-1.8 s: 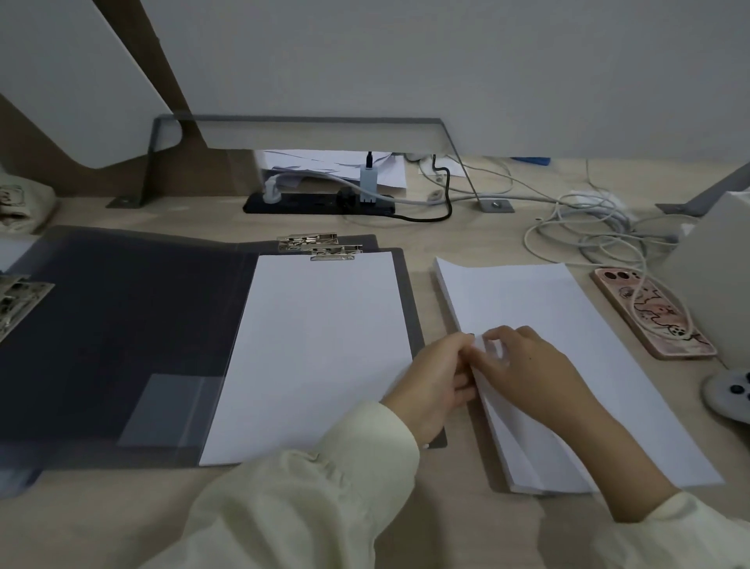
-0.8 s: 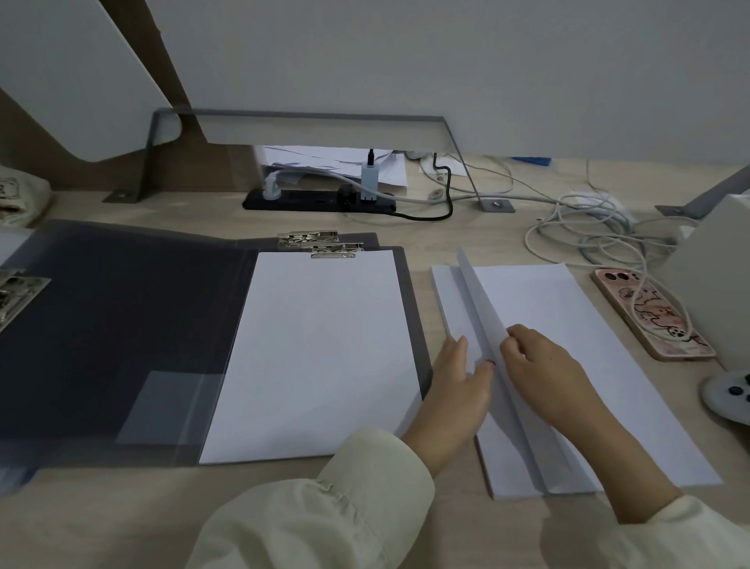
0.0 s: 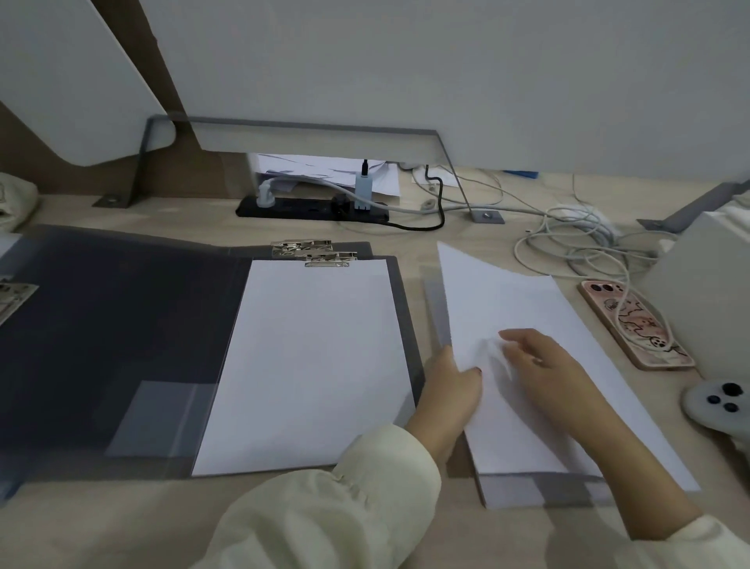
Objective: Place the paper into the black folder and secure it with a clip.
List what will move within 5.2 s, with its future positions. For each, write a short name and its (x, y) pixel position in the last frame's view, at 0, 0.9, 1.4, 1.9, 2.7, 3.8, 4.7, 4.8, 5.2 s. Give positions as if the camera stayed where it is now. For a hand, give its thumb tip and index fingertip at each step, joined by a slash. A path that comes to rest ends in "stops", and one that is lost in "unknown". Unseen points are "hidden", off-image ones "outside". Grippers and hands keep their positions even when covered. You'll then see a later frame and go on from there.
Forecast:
dark grey clip folder: (205, 357) (31, 372) outside outside outside (233, 307) (214, 308) stops
thin sheaf of white paper: (539, 370) (134, 344) (134, 355) (138, 362) (132, 351) (113, 347) (114, 358) stops
left hand: (475, 362)/(479, 349) outside outside outside (4, 275)/(36, 266) outside/(29, 277) outside outside outside
right hand: (506, 342)/(497, 326) (203, 318)/(189, 308) (200, 331)/(195, 323) (194, 341)/(190, 328) (190, 336)/(186, 320) (174, 333)/(170, 318) (172, 341)/(168, 325) stops

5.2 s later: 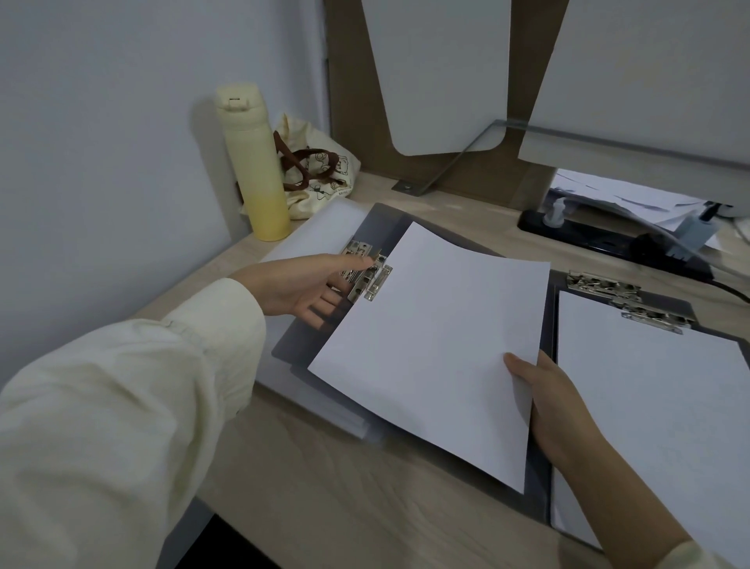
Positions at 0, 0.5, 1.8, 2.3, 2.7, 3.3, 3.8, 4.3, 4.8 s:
dark grey clip folder: (547, 334) (548, 333) outside (747, 465) outside (697, 342) outside outside (636, 546)
dark grey clip folder: (663, 303) (663, 303) (663, 303) (663, 303) (663, 303) (663, 303) (501, 347) (448, 306) (491, 360)
left hand: (376, 262)/(371, 300) (360, 297)/(360, 302) (723, 365)/outside (641, 434)/(614, 435) (652, 381)/(636, 359) (611, 427)/(600, 396) (566, 520)/(544, 429) (521, 368)/(501, 351) (525, 445)/(645, 409)
right hand: (500, 353)/(493, 336) (501, 354)/(494, 336) outside outside outside outside/(749, 375) outside outside (714, 493)/(702, 475)

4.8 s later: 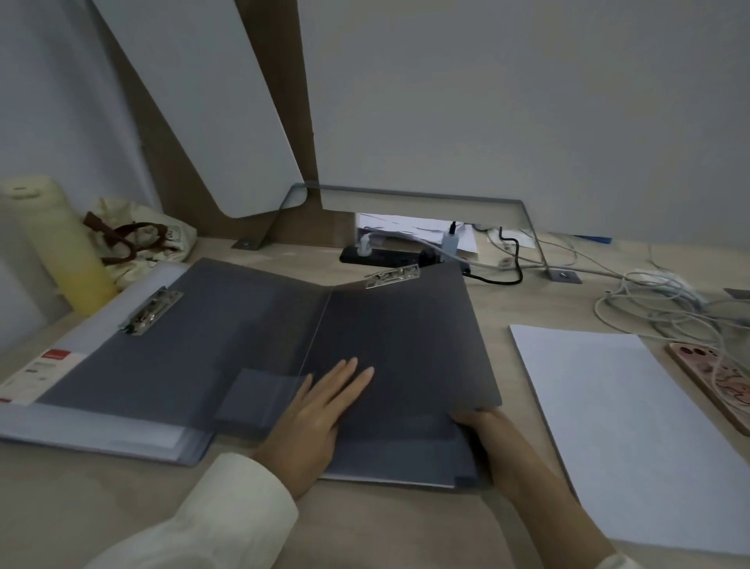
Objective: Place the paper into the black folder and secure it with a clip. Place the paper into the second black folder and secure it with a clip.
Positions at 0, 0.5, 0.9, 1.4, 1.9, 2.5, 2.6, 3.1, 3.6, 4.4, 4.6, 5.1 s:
dark grey clip folder: (404, 463) (367, 455) (367, 455) hidden hidden hidden hidden hidden hidden hidden hidden hidden
dark grey clip folder: (302, 364) (285, 366) (275, 371) (268, 372) stops
thin sheaf of white paper: (633, 422) (633, 422) (633, 422) (633, 422) (633, 422) (670, 364) (661, 366) (632, 349) (628, 350) (634, 352) (640, 354) (596, 366)
stack of white paper: hidden hidden hidden hidden hidden (603, 540) (595, 543) (531, 493) (540, 489) (533, 350) stops
left hand: (324, 420)/(373, 359) (297, 455)/(357, 382) (344, 451)/(348, 401) (371, 450)/(361, 392) (567, 400)/(563, 403) (564, 413)/(572, 406) (552, 415)/(558, 407) (526, 388)/(526, 364) (538, 410)/(538, 375) (538, 372)/(529, 364) (546, 359)/(526, 354) (510, 369)/(515, 363)
right hand: (441, 406)/(435, 397) (477, 370)/(433, 373) (455, 367)/(417, 377) (469, 373)/(461, 370) (599, 404)/(593, 399) (602, 398)/(591, 390) (593, 397)/(585, 388) (525, 383)/(525, 381) (542, 380)/(529, 385) (553, 389)/(549, 407) (552, 388)/(551, 408) (546, 375)/(534, 368)

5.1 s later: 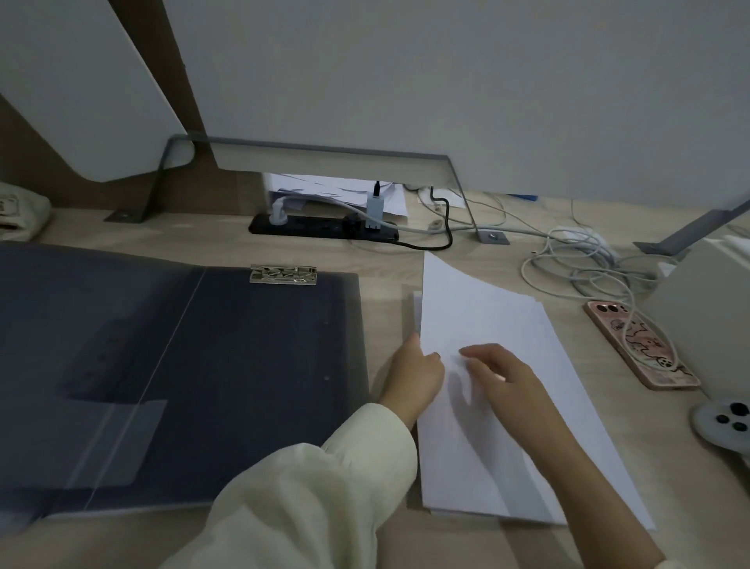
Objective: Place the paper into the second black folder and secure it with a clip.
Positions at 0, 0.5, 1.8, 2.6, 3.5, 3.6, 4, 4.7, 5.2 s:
thin sheaf of white paper: (510, 387) (300, 352) (252, 382) (274, 381) (275, 376) (276, 377) (260, 374) (255, 371) (248, 369)
left hand: (433, 350)/(439, 341) (213, 296)/(209, 285) (190, 353)/(191, 313) (183, 343)/(189, 346) (183, 326)/(174, 322) (184, 327)/(175, 321) stops
right hand: (469, 355)/(458, 347) (370, 311)/(375, 284) (263, 267)/(265, 247) (346, 292)/(345, 303) (339, 293)/(352, 289) (339, 294)/(353, 291) (330, 273)/(340, 265) (263, 262)/(263, 239) (260, 272)/(256, 257)

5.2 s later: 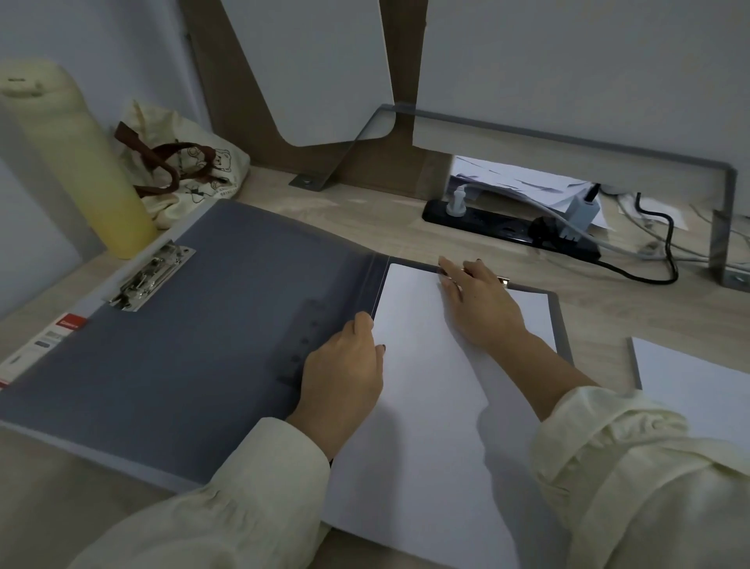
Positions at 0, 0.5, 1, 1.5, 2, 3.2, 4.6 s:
dark grey clip folder: (281, 346) (281, 346) (281, 346) (281, 346) (281, 346) (281, 346) (183, 427)
thin sheaf of white paper: (451, 399) (454, 410) (494, 398) stops
stack of white paper: (697, 387) (697, 387) (697, 387) outside outside (582, 429) (255, 446)
left hand: (382, 329)/(371, 317) (381, 359)/(382, 321) (440, 424)/(428, 362) outside/(719, 488) outside/(709, 484) (404, 317)/(426, 326) (100, 405)/(129, 399)
right hand: (450, 275)/(443, 254) (452, 285)/(448, 259) (576, 340)/(566, 308) outside outside (594, 339)/(572, 308) (366, 369)/(362, 353)

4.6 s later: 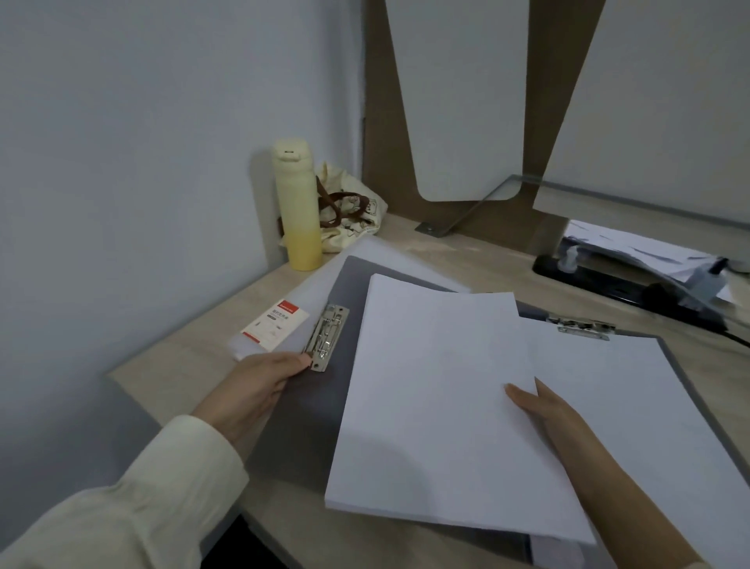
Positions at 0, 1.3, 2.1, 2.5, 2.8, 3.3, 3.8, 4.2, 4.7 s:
dark grey clip folder: (322, 405) (502, 355) (497, 355) (497, 353) (497, 354) (499, 356) (497, 340) (520, 433) (742, 433)
stack of white paper: (439, 399) (409, 389) (410, 383) (409, 385) (409, 387) (408, 383) (409, 388) (429, 365) hidden
left hand: (313, 360)/(326, 362) (332, 301)/(341, 300) (317, 318)/(334, 323) (319, 317)/(333, 323) (324, 325)/(321, 371) (317, 364)/(314, 372) (311, 364)/(323, 371) (379, 277)/(399, 284) (669, 390)/(682, 358)
right hand: (497, 378)/(486, 368) (470, 368)/(461, 357) (467, 373)/(459, 360) (468, 375)/(461, 358) (467, 376)/(457, 361) (468, 376)/(460, 361) (464, 373)/(490, 341) (469, 368)/(467, 348) outside

